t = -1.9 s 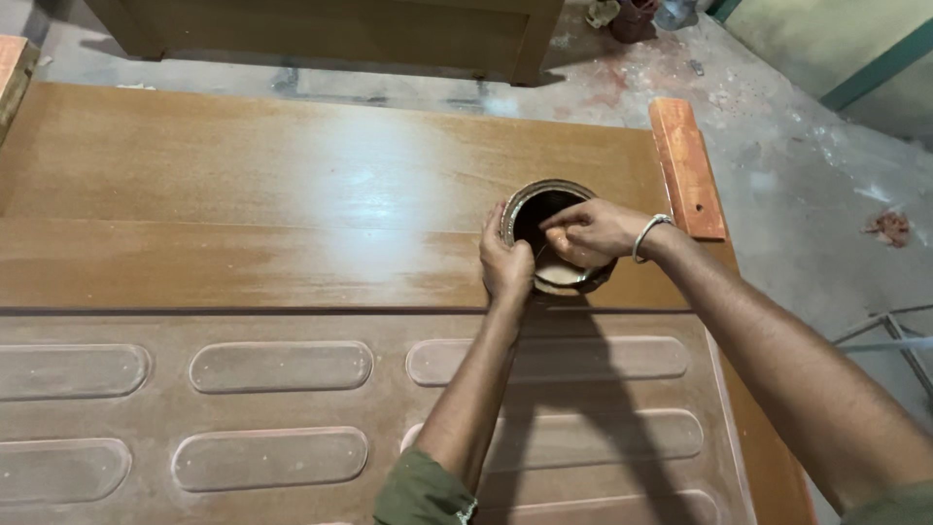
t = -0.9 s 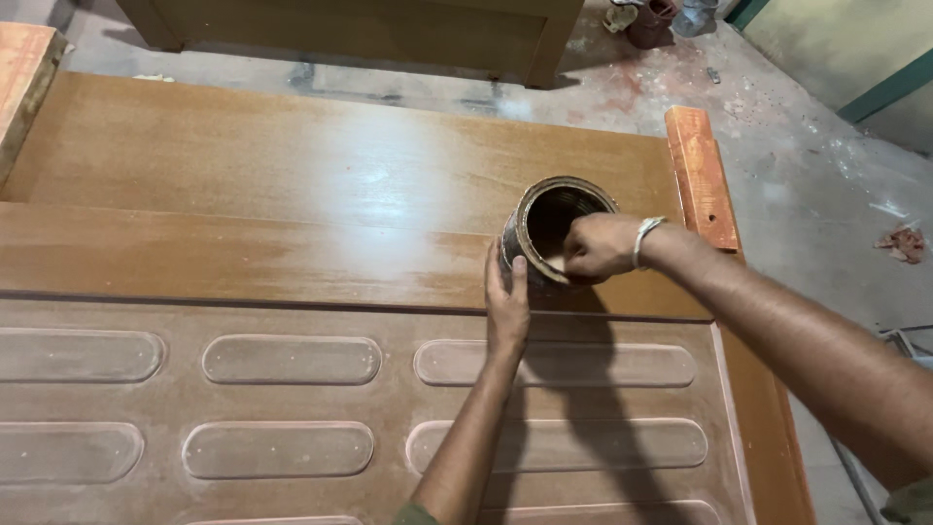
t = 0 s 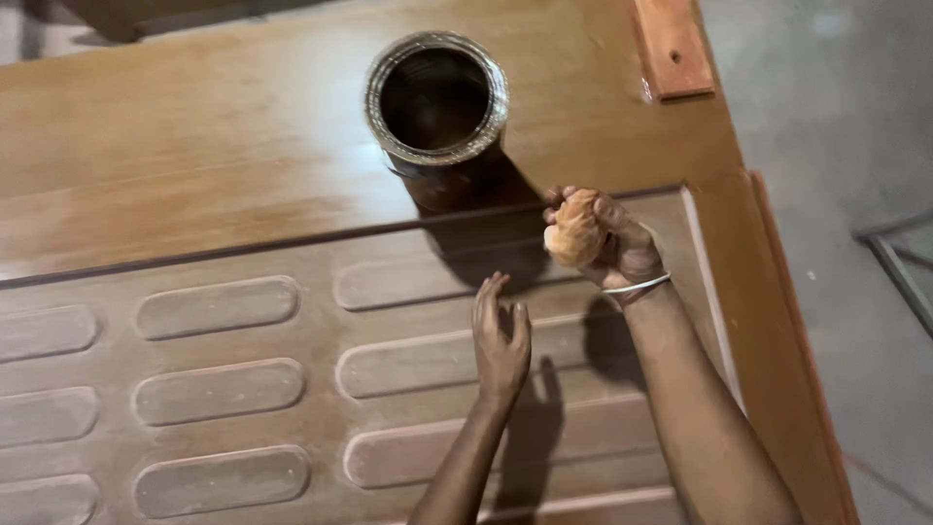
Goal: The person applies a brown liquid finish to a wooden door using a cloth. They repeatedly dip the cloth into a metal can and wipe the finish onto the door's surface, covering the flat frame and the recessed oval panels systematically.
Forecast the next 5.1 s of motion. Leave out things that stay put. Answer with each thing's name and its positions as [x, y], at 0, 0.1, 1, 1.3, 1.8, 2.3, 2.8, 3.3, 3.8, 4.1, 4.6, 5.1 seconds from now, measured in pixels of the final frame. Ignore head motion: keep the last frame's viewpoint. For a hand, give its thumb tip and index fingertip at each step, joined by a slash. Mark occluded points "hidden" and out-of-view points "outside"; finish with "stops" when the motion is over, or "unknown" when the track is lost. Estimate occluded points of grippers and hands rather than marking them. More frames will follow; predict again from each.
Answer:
orange-stained cloth: [574, 229] [606, 274] [740, 397] [686, 241] [739, 388] [688, 222] [637, 194] [629, 196] [656, 200] [713, 215] [717, 208] [514, 227]
left hand: [518, 305]/[504, 279] [545, 314]/[535, 288] [664, 331]/[672, 286] [656, 324]/[658, 274] [650, 304]/[647, 260] [643, 299]/[639, 258] [648, 307]/[648, 276] [581, 320]/[584, 291] [560, 326]/[550, 293] [557, 325]/[551, 294] [554, 325]/[550, 293] [530, 353]/[526, 324]
right hand: [604, 199]/[568, 189] [651, 262]/[616, 240] [738, 427]/[744, 389] [690, 258]/[687, 235] [736, 408]/[744, 378] [693, 240]/[693, 215] [638, 203]/[633, 194] [627, 204]/[619, 194] [659, 203]/[655, 195] [705, 218]/[715, 201] [712, 204]/[735, 193] [512, 237]/[511, 221]

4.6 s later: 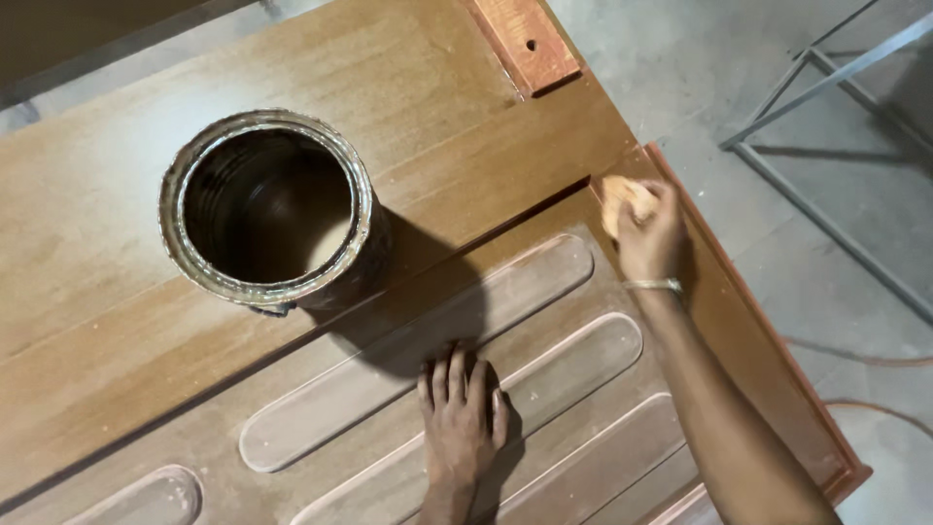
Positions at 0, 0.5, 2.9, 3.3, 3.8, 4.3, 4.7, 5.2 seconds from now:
metal can: [274, 216] [274, 216] [280, 172] [255, 185] stops
orange-stained cloth: [624, 201] [413, 287] [545, 184] [657, 295] [681, 276] [762, 458] [746, 421] [754, 417]
left hand: [497, 390]/[480, 354] [481, 433]/[466, 403] [168, 203]/[140, 185] [585, 376]/[564, 332] [626, 378]/[600, 327] [623, 424]/[598, 380] [635, 435]/[606, 389] [636, 433]/[607, 389]
right hand: [618, 198]/[637, 180] [414, 301]/[407, 280] [556, 187]/[549, 197] [681, 323]/[654, 296] [716, 292]/[679, 264] [774, 480]/[758, 430] [742, 426]/[746, 411] [751, 422]/[763, 395]

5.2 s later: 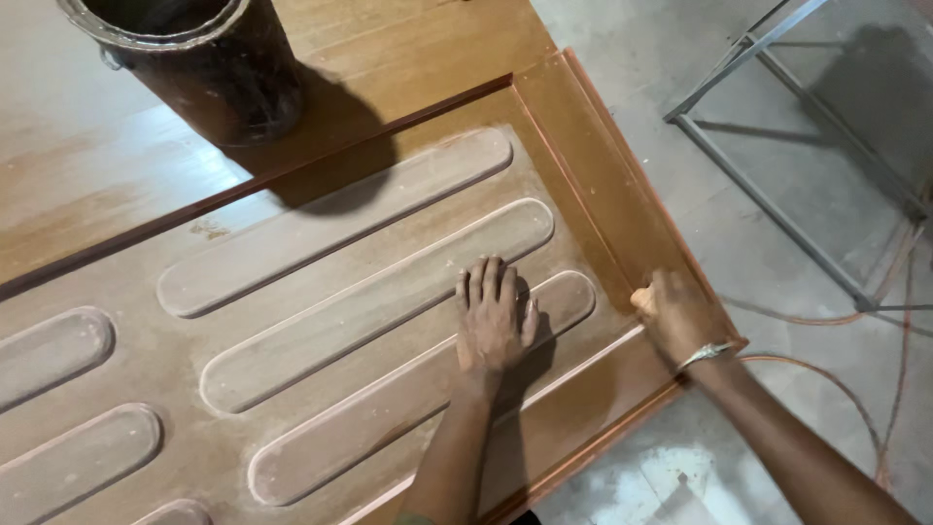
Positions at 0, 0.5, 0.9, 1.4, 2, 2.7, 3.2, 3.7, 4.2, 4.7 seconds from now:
orange-stained cloth: [643, 299] [650, 313] [564, 374] [614, 333] [497, 411] [343, 524] [493, 429] outside outside outside
left hand: [532, 299]/[509, 263] [534, 295]/[511, 260] [534, 296]/[512, 260] [531, 295]/[509, 262] [514, 292]/[502, 259] [243, 444]/[207, 413] outside outside outside outside
right hand: [640, 302]/[651, 279] [657, 333]/[638, 319] [563, 392]/[558, 383] [611, 353]/[597, 337] [494, 440]/[499, 429] outside/[328, 510] [496, 438]/[486, 427] outside outside outside

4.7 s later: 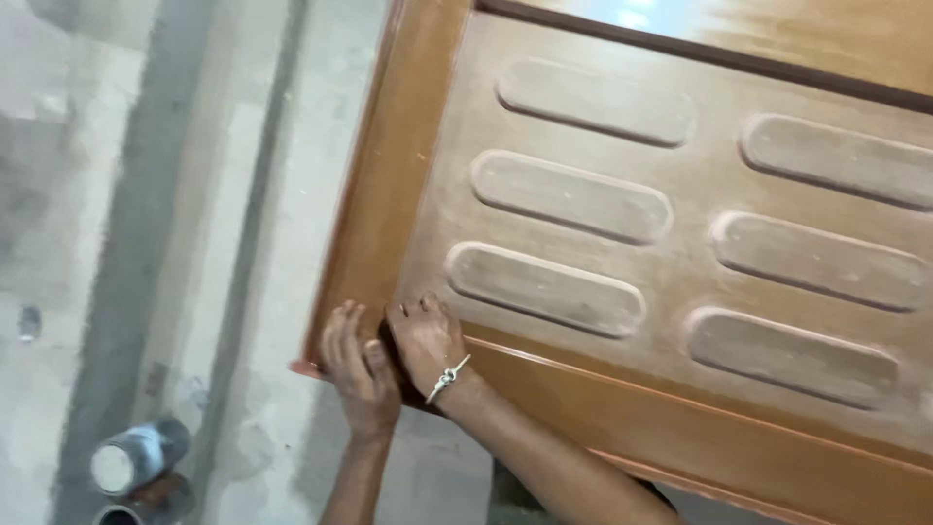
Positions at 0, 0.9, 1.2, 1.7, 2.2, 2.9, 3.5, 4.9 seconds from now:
orange-stained cloth: [408, 312] [429, 297] [442, 218] [440, 202] [487, 41] [489, 12] [510, 18] [490, 32]
left hand: [370, 337]/[357, 305] [374, 278]/[370, 246] [375, 279]/[368, 247] [378, 276]/[366, 244] [377, 263]/[363, 228] [399, 111]/[394, 82] [419, 121]/[398, 86] [442, 133]/[423, 98]
right hand: [407, 325]/[405, 311] [440, 323]/[427, 314] [471, 240]/[444, 235] [452, 219]/[439, 212] [494, 48]/[490, 48] [504, 12]/outside [518, 20]/outside [494, 40]/[500, 28]

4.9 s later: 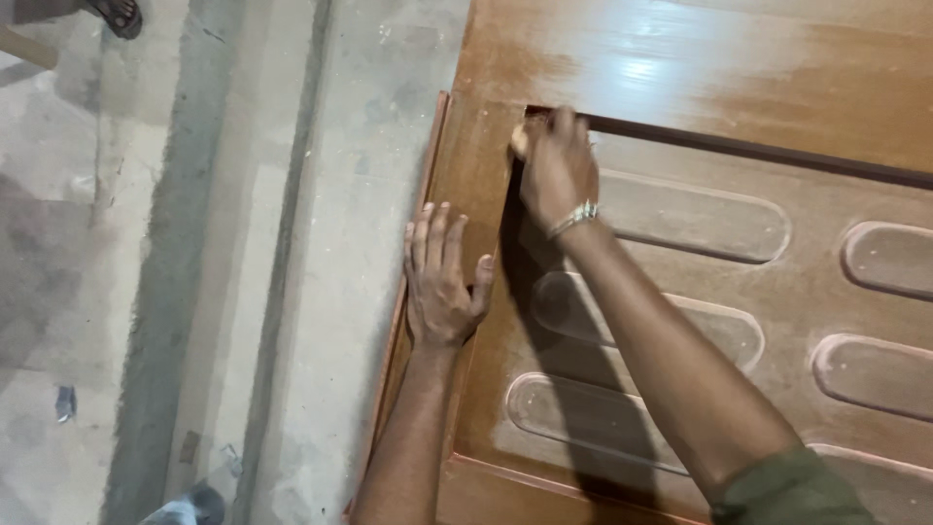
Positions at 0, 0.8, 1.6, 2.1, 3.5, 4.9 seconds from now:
orange-stained cloth: [522, 140] [448, 374] [488, 453] outside outside outside
left hand: [486, 260]/[460, 220] [405, 237]/[421, 197] [443, 317]/[411, 280] [688, 369]/[682, 313] outside [818, 281]/[798, 222]
right hand: [527, 148]/[532, 135] [481, 410]/[449, 379] [506, 505]/[470, 473] outside outside outside

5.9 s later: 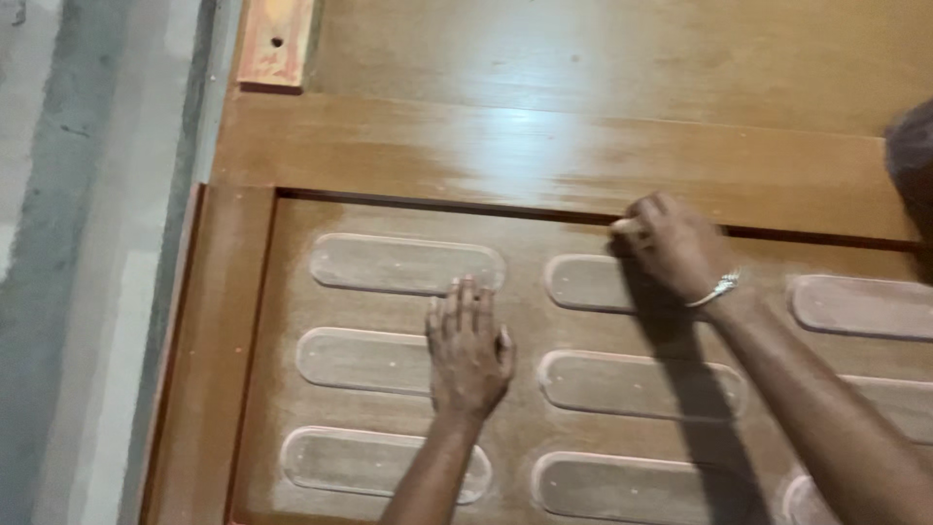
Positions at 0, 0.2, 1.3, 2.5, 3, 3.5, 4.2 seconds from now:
orange-stained cloth: [628, 227] [577, 221] [308, 160] outside outside outside outside
left hand: [505, 334]/[483, 286] [506, 337]/[489, 301] [457, 319]/[433, 292] [898, 347]/[900, 291] outside outside [874, 428]/[868, 370]
right hand: [633, 240]/[643, 220] [581, 229]/[582, 216] [297, 164]/[303, 139] outside outside outside outside

